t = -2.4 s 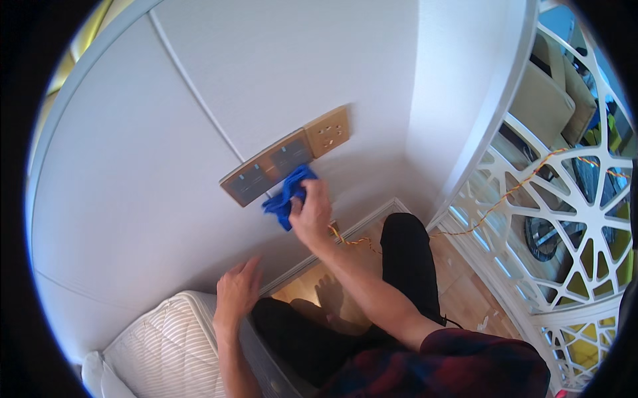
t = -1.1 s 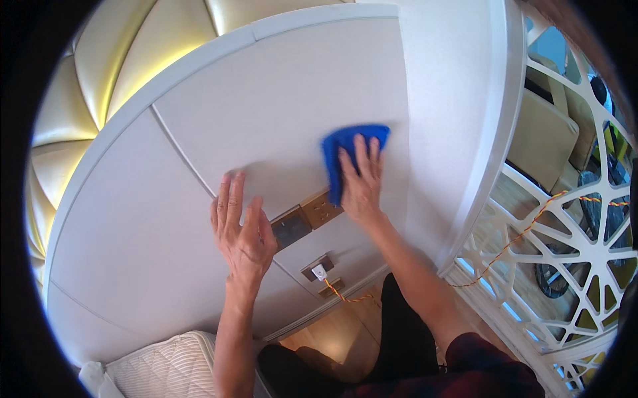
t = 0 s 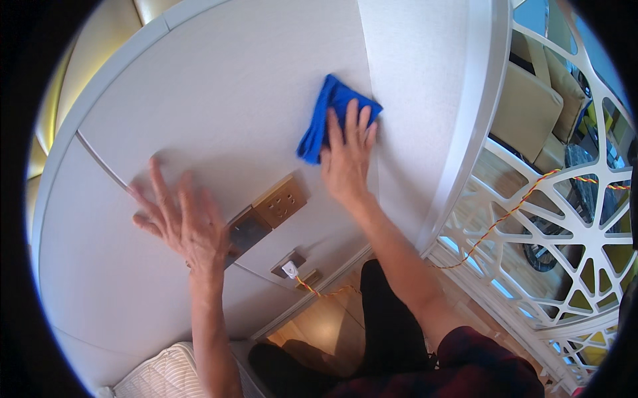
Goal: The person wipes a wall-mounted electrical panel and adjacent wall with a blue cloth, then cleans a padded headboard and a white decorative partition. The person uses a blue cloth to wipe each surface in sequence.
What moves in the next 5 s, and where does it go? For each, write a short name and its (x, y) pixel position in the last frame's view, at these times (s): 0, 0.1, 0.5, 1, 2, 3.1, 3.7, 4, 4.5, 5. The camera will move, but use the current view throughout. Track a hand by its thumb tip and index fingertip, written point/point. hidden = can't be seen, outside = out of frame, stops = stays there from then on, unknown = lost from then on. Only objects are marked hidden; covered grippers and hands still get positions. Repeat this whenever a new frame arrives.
blue cloth: (335, 116) (346, 103) (361, 173) (350, 207) (338, 192) (339, 260) (351, 235) (378, 221) (346, 299) (306, 301)
left hand: (199, 192)/(191, 172) (225, 190)/(221, 170) (257, 188)/(254, 170) (254, 190)/(249, 172) (283, 284)/(288, 278) (294, 317)/(292, 308) (299, 318)/(296, 309) (291, 320)/(286, 311) (274, 316)/(270, 312) (262, 314)/(258, 312)
right hand: (321, 146)/(330, 112) (330, 125)/(345, 91) (347, 182)/(370, 160) (340, 211)/(365, 196) (331, 206)/(345, 182) (341, 247)/(333, 244) (353, 228)/(358, 221) (382, 222)/(384, 210) (349, 292)/(349, 286) (306, 301)/(311, 294)

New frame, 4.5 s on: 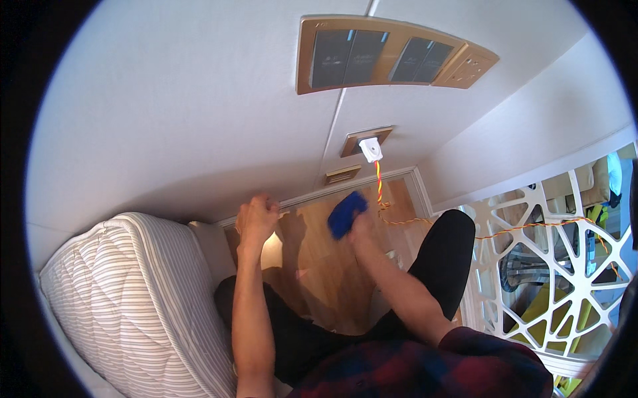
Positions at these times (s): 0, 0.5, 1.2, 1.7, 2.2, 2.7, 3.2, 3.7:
blue cloth: (346, 214) (298, 198) (348, 166) (302, 198) (244, 210) (249, 224) (300, 203) (303, 207)
left hand: (274, 204)/(266, 197) (259, 197)/(251, 192) (249, 180)/(250, 182) (225, 192)/(226, 190) (201, 200)/(202, 198) (193, 206)/(192, 202) (250, 186)/(252, 185) (278, 207)/(273, 202)
right hand: (355, 207)/(355, 201) (299, 197)/(306, 191) (354, 162)/(359, 157) (301, 200)/(306, 193) (250, 213)/(252, 209) (257, 226)/(259, 223) (306, 203)/(307, 202) (310, 199)/(316, 197)

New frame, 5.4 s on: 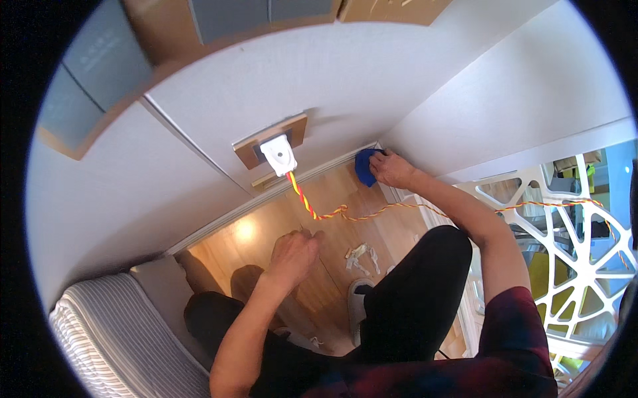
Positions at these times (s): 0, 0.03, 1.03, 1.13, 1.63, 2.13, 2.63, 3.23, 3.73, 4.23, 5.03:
blue cloth: (367, 165) (366, 168) (374, 177) (379, 184) (394, 164) (456, 126) (381, 153) (497, 56) (475, 78) (557, 88) hidden
left hand: (312, 252)/(314, 242) (311, 252)/(313, 242) (290, 259)/(288, 243) (288, 255)/(286, 244) (294, 249)/(293, 241) (343, 245)/(343, 235) (335, 251)/(332, 244) (398, 189)/(399, 177) (411, 116)/(413, 91) (552, 167)/(552, 124) (531, 72)/(519, 34)
right hand: (380, 179)/(380, 171) (379, 179)/(378, 169) (376, 192)/(376, 181) (379, 199)/(381, 191) (388, 180)/(390, 166) (448, 155)/(449, 129) (381, 172)/(379, 156) (483, 76)/(490, 49) (470, 101)/(471, 73) (539, 120)/(552, 88) unknown

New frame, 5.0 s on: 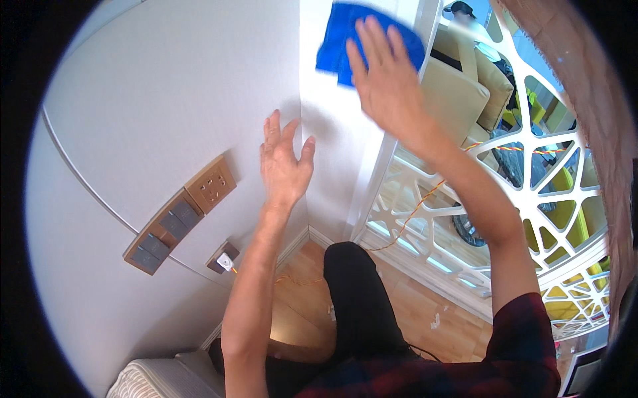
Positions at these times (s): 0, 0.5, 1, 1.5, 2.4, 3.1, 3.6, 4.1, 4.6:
blue cloth: (365, 44) (327, 6) (349, 209) outside (222, 36) hidden hidden hidden hidden
left hand: (310, 142)/(294, 124) (290, 140)/(275, 127) (302, 268)/(303, 252) outside outside unknown
right hand: (365, 72)/(360, 43) (320, 36)/(316, 10) (345, 223)/(346, 218) outside (208, 38)/(206, 38) (39, 213)/(40, 164) unknown

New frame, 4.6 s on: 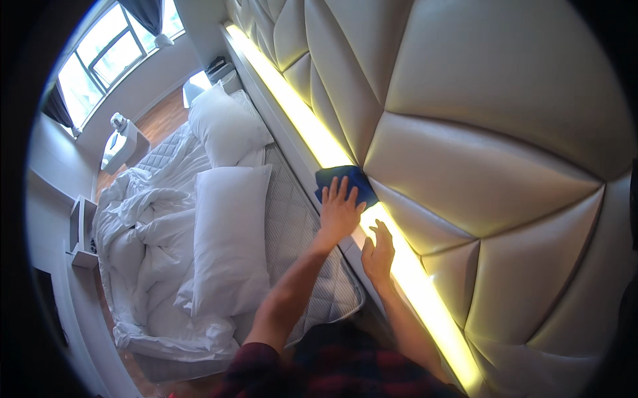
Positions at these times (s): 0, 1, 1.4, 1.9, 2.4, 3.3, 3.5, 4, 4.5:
blue cloth: (345, 187) (349, 97) (312, 22) (325, 55) (315, 71) (366, 99) (337, 112) (311, 76) (328, 128)
left hand: (365, 206)/(354, 188) (371, 114)/(361, 97) (332, 30)/(324, 22) (350, 72)/(338, 58) (329, 77)/(320, 70) (391, 130)/(381, 111) (354, 125)/(345, 116) (317, 81)/(313, 76) (334, 129)/(324, 124)
right hand: (372, 240)/(372, 229) (360, 237)/(363, 231) (347, 233)/(356, 217) (335, 220)/(344, 193) stops

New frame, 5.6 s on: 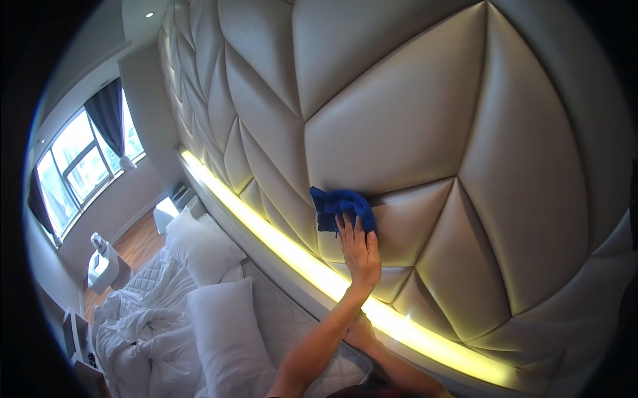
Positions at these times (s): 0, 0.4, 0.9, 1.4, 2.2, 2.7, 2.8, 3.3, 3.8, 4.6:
blue cloth: (342, 210) (419, 189) (382, 242) (320, 233) (381, 272) (332, 272) (332, 271) (385, 295) (401, 295) (440, 339)
left hand: (372, 232)/(356, 212) (441, 230)/(437, 207) (403, 266)/(397, 249) (343, 242)/(327, 232) (411, 284)/(399, 279) (347, 271)/(339, 270) (346, 272)/(340, 271) (398, 292)/(385, 291) (424, 316)/(421, 306) (449, 352)/(450, 344)
right hand: (341, 325)/(340, 317) (340, 332)/(343, 319) (346, 340)/(347, 331) (353, 337)/(352, 331) (360, 337)/(361, 330) (360, 335)/(358, 330) (364, 335)/(362, 330) (407, 339)/(406, 336) (420, 353)/(418, 350) (449, 364)/(445, 361)

